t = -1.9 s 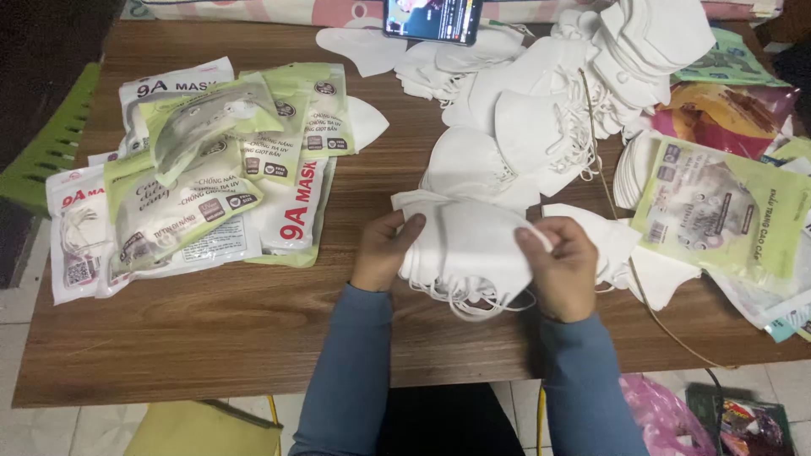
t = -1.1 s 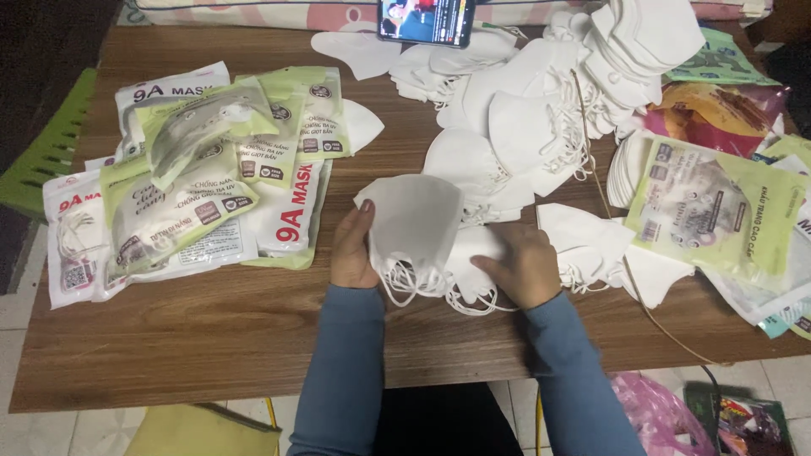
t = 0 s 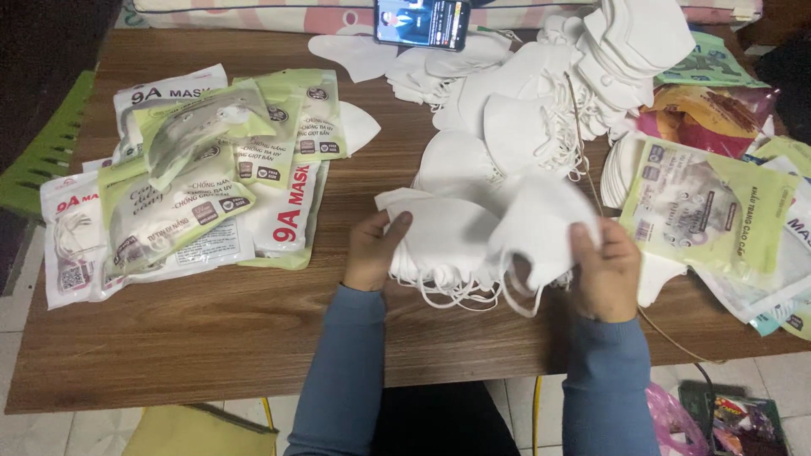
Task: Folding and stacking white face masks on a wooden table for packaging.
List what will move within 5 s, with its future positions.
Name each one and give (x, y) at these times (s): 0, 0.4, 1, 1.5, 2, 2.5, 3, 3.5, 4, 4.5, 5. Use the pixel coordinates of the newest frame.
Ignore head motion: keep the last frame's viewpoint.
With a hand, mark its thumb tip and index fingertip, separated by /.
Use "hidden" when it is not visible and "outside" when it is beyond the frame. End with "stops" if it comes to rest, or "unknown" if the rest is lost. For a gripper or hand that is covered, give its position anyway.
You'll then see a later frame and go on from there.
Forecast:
stack of white face masks: (437, 238) (451, 251) (370, 223) (432, 224) (451, 246) (422, 225) (401, 232) (464, 275) (471, 287) stops
bundle of white face masks: hidden hidden hidden hidden hidden hidden hidden hidden (493, 291) (481, 318) (387, 320)
white face mask: (542, 231) (460, 249) hidden hidden hidden hidden hidden hidden hidden hidden hidden
white face mask: hidden hidden (472, 243) (530, 216) (479, 251) hidden hidden hidden hidden hidden hidden
white face mask: hidden hidden hidden hidden hidden (480, 259) (463, 263) (587, 246) (513, 294) (486, 318) hidden
left hand: (413, 213)/(412, 210) (431, 227)/(430, 219) (356, 201)/(377, 199) (409, 209)/(403, 199) (423, 228)/(428, 215) (384, 207)/(383, 203) (369, 208)/(372, 202) (432, 243)/(428, 241) (451, 271)/(451, 259) (442, 305)/(448, 295) (344, 319)/(347, 303)
right hand: (579, 222)/(577, 218) (483, 237)/(483, 233) (480, 248)/(504, 215) (553, 218)/(564, 214) (507, 237)/(512, 232) (506, 229)/(509, 224) (470, 266)/(480, 251) (603, 260)/(627, 246) (527, 294)/(547, 263) (494, 317)/(508, 278) (473, 268)/(490, 226)

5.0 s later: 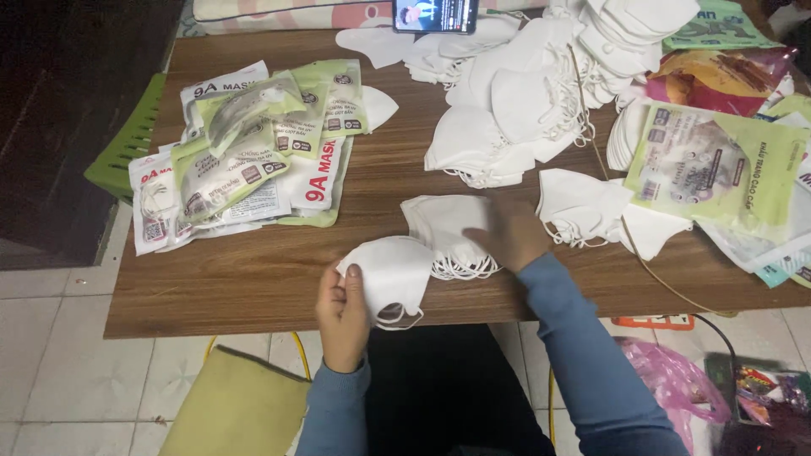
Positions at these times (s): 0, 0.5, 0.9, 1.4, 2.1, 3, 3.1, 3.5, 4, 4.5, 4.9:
bundle of white face masks: (388, 275) (397, 281) (411, 273) (446, 285) (404, 273) (425, 274) (423, 278) (385, 276) (392, 279) (408, 282) (434, 289)
white face mask: (454, 228) (452, 229) (509, 220) (452, 282) hidden hidden hidden hidden hidden hidden hidden
white face mask: hidden hidden hidden hidden (446, 223) (437, 285) (431, 287) hidden hidden hidden hidden
white face mask: hidden hidden hidden hidden hidden hidden hidden (444, 228) (451, 225) (456, 274) (439, 291)
left hand: (350, 272)/(353, 260) (359, 273)/(365, 265) (380, 260)/(391, 258) (418, 261)/(428, 260) (364, 264)/(347, 239) (400, 261)/(399, 245) (392, 260)/(396, 249) (345, 264)/(347, 255) (354, 265)/(357, 256) (386, 258)/(392, 250) (398, 264)/(407, 255)
right hand: (469, 233)/(484, 195) (465, 240)/(477, 224) (508, 232)/(520, 215) (452, 291)/(463, 273) (450, 231)/(471, 188) (443, 259)/(447, 246) (444, 267)/(448, 253) (454, 232)/(468, 192) (473, 215)/(480, 204) (471, 254)/(475, 242) (452, 267)/(455, 259)

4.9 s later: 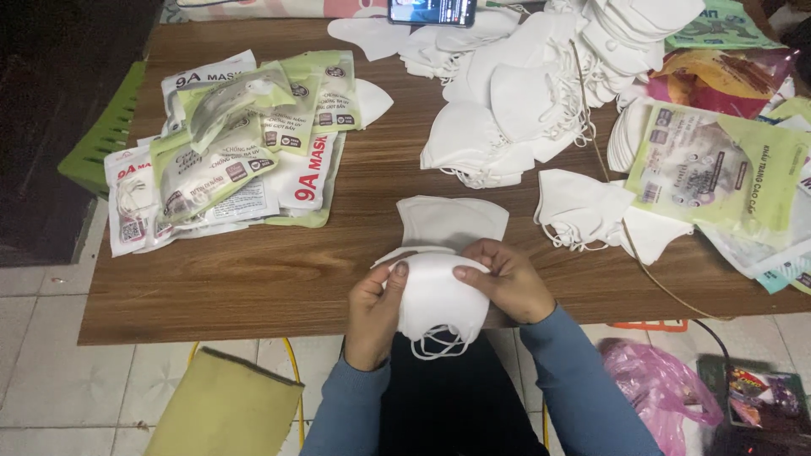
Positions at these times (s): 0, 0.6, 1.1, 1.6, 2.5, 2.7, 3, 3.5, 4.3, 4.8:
bundle of white face masks: (437, 291) (395, 278) (397, 281) (395, 279) (391, 280) (393, 281) (393, 281) (424, 289) (379, 276) (379, 275)
white face mask: hidden (443, 224) (446, 224) (471, 244) (396, 283) hidden hidden hidden hidden hidden
white face mask: hidden hidden hidden hidden (445, 224) (446, 225) (462, 226) (436, 284) hidden hidden
white face mask: hidden hidden hidden hidden hidden hidden hidden hidden (443, 225) (457, 216)
left hand: (400, 265)/(410, 256) (354, 264)/(360, 251) (356, 266)/(362, 253) (355, 264)/(361, 252) (342, 265)/(353, 257) (344, 265)/(353, 257) (345, 265)/(354, 256) (376, 264)/(386, 257) (341, 264)/(340, 252) (346, 263)/(344, 250)
right hand: (456, 269)/(459, 260) (457, 241)/(470, 208) (462, 233)/(474, 207) (494, 225)/(503, 210) (447, 241)/(460, 206) (445, 244)/(458, 215) (474, 227)/(483, 208) (448, 285)/(450, 247) (457, 233)/(470, 200) (468, 212)/(477, 206)

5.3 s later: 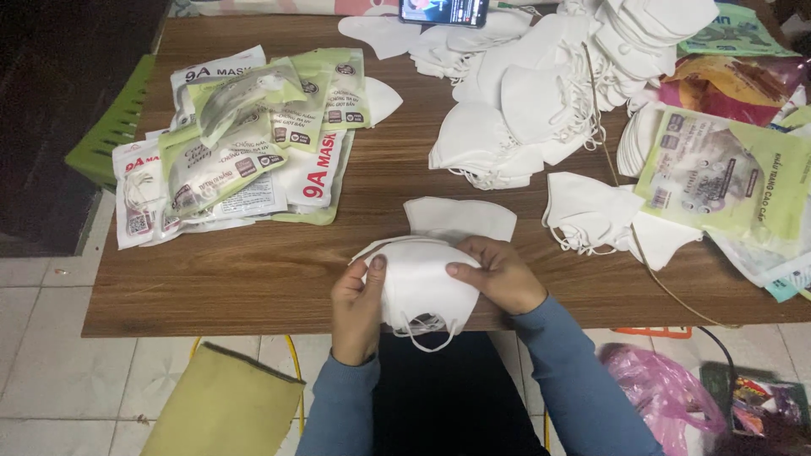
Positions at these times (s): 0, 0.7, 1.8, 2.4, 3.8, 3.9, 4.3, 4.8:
bundle of white face masks: (422, 284) (393, 274) (431, 284) (390, 284) (392, 201) (389, 193) (396, 179) (391, 193)
white face mask: hidden (448, 226) (439, 284) hidden hidden hidden hidden hidden
white face mask: hidden hidden hidden (439, 227) (479, 209) (476, 204) (466, 204) (459, 216)
left hand: (379, 261)/(384, 251) (353, 266)/(355, 251) (395, 269)/(396, 260) (344, 273)/(350, 267) (363, 162)/(365, 159) (361, 151)/(359, 149) (386, 135)/(385, 135) (384, 150)/(382, 153)
right hand: (444, 266)/(447, 258) (452, 236)/(473, 200) (457, 264)/(458, 259) (452, 238)/(471, 205) (501, 197)/(507, 178) (497, 194)/(503, 180) (486, 193)/(493, 182) (485, 196)/(484, 185)

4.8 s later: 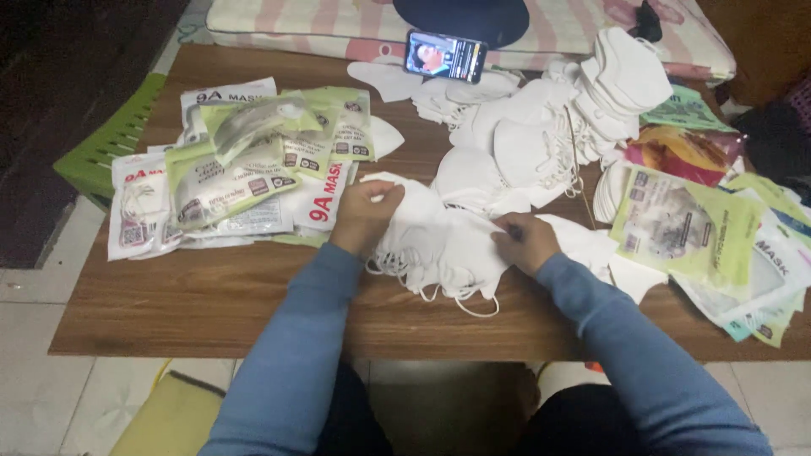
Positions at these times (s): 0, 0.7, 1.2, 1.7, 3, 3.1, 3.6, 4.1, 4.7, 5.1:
bundle of white face masks: (408, 225) (454, 257) (465, 258) (467, 259) (464, 261) (462, 259) (448, 245) (443, 243) (455, 250) (453, 247)
white face mask: hidden hidden hidden hidden hidden hidden (492, 292) (524, 226) (487, 248) (463, 247)
left hand: (406, 184)/(402, 187) (446, 208)/(451, 207) (449, 211)/(455, 221) (456, 211)/(459, 212) (461, 225)/(453, 226) (454, 226)/(447, 226) (434, 208)/(431, 213) (430, 207)/(426, 211) (445, 214)/(437, 215) (435, 214)/(432, 213)
right hand: (495, 236)/(495, 225) (493, 239)/(491, 227) (504, 236)/(506, 220) (486, 238)/(498, 213) (484, 231)/(488, 221) (483, 225)/(485, 221) (482, 273)/(496, 237) (550, 216)/(551, 207) (503, 224)/(508, 217) (490, 227)/(492, 226)

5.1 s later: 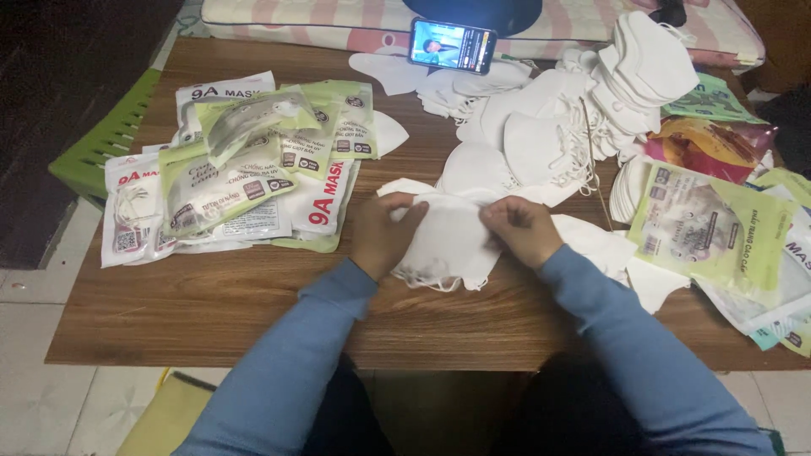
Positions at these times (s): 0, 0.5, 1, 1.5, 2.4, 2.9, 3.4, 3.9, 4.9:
bundle of white face masks: (444, 238) (438, 238) (429, 238) (428, 240) (436, 249) (443, 267) (447, 270) (468, 261) (444, 246)
white face mask: (479, 269) (473, 275) (513, 211) (511, 225) (486, 224) (487, 237) (492, 241) (477, 255) hidden
left hand: (425, 204)/(422, 203) (422, 207)/(422, 206) (422, 204)/(417, 202) (422, 205)/(415, 205) (430, 207)/(427, 211) (438, 219)/(435, 206) (438, 232)/(446, 224) (457, 228)/(453, 225) (399, 183)/(401, 178)
right hand: (481, 216)/(483, 216) (465, 251)/(476, 232) (536, 200)/(538, 186) (535, 200)/(535, 189) (519, 197)/(522, 186) (507, 215)/(506, 209) (508, 216)/(507, 213) (490, 224)/(490, 222) (468, 256)/(484, 231)

